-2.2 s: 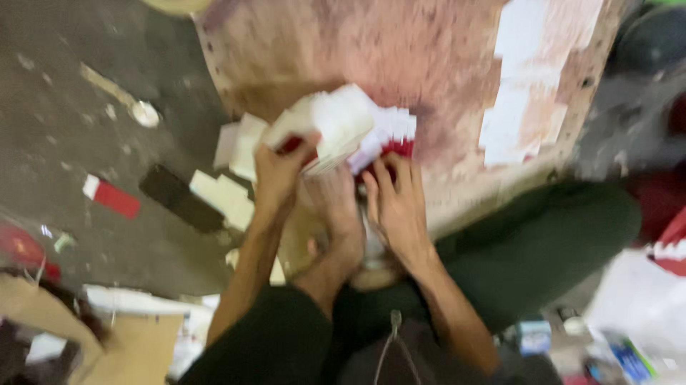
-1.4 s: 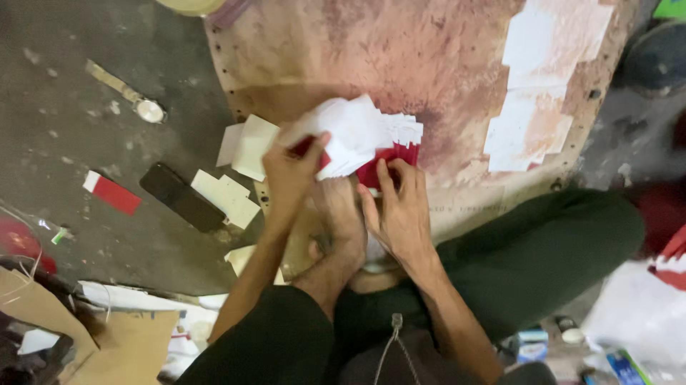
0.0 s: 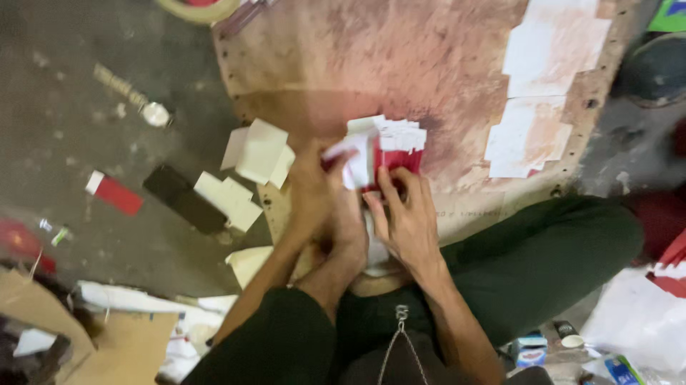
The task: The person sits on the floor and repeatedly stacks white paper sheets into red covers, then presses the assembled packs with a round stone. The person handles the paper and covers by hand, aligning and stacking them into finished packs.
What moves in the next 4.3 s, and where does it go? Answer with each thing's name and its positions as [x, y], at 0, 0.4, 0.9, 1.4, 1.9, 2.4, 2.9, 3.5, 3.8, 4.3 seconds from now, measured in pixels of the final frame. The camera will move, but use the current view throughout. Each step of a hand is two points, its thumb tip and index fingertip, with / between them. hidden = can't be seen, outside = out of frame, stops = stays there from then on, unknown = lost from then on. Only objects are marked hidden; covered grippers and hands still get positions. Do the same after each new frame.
stack of red and white paper covers: [394, 150] [394, 150] [394, 150] [379, 161] [380, 143] [381, 150] [380, 177] [391, 159] [378, 168] [394, 159]
bunch of white and red paper sheets: [352, 158] [336, 148] [359, 148] hidden hidden hidden hidden hidden hidden hidden
left hand: [347, 173]/[335, 170] [342, 171]/[337, 167] [355, 173]/[333, 160] [364, 163]/[357, 137] [373, 188]/[378, 148] [376, 187]/[350, 121] [377, 194]/[382, 139] [380, 177]/[385, 165] [371, 173]/[376, 162] [400, 201]/[384, 125]
right hand: [373, 205]/[384, 177] [374, 196]/[382, 175] [382, 193]/[391, 173] [389, 188]/[385, 167] [409, 125]/[405, 115] [411, 161]/[432, 140] [391, 201]/[409, 160] [397, 179]/[428, 141] [400, 169]/[403, 146] [515, 160]/[459, 111]

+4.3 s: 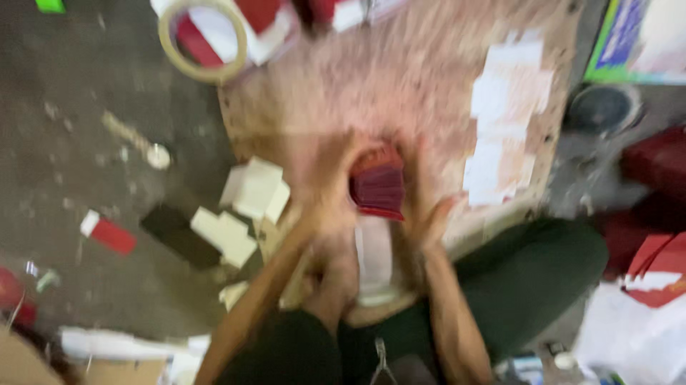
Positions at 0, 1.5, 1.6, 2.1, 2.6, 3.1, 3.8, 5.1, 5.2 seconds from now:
stack of red and white paper covers: [377, 183] [371, 204] [363, 182] [349, 184] [357, 191] [360, 188] [359, 191] [370, 160] [365, 177]
left hand: [384, 221]/[367, 153] [352, 214]/[353, 177] [341, 213]/[347, 178] [369, 211]/[325, 142] [347, 183]/[344, 159] [362, 195]/[351, 170] [345, 185]/[349, 179] [364, 175]/[354, 157] [365, 169]/[351, 155]
right hand: [479, 181]/[429, 143] [408, 174]/[412, 150] [404, 208]/[420, 170] [412, 208]/[418, 144] [346, 205]/[370, 162] [375, 202]/[400, 166] [360, 211]/[396, 176] [380, 155]/[401, 101] [377, 140]/[403, 82]

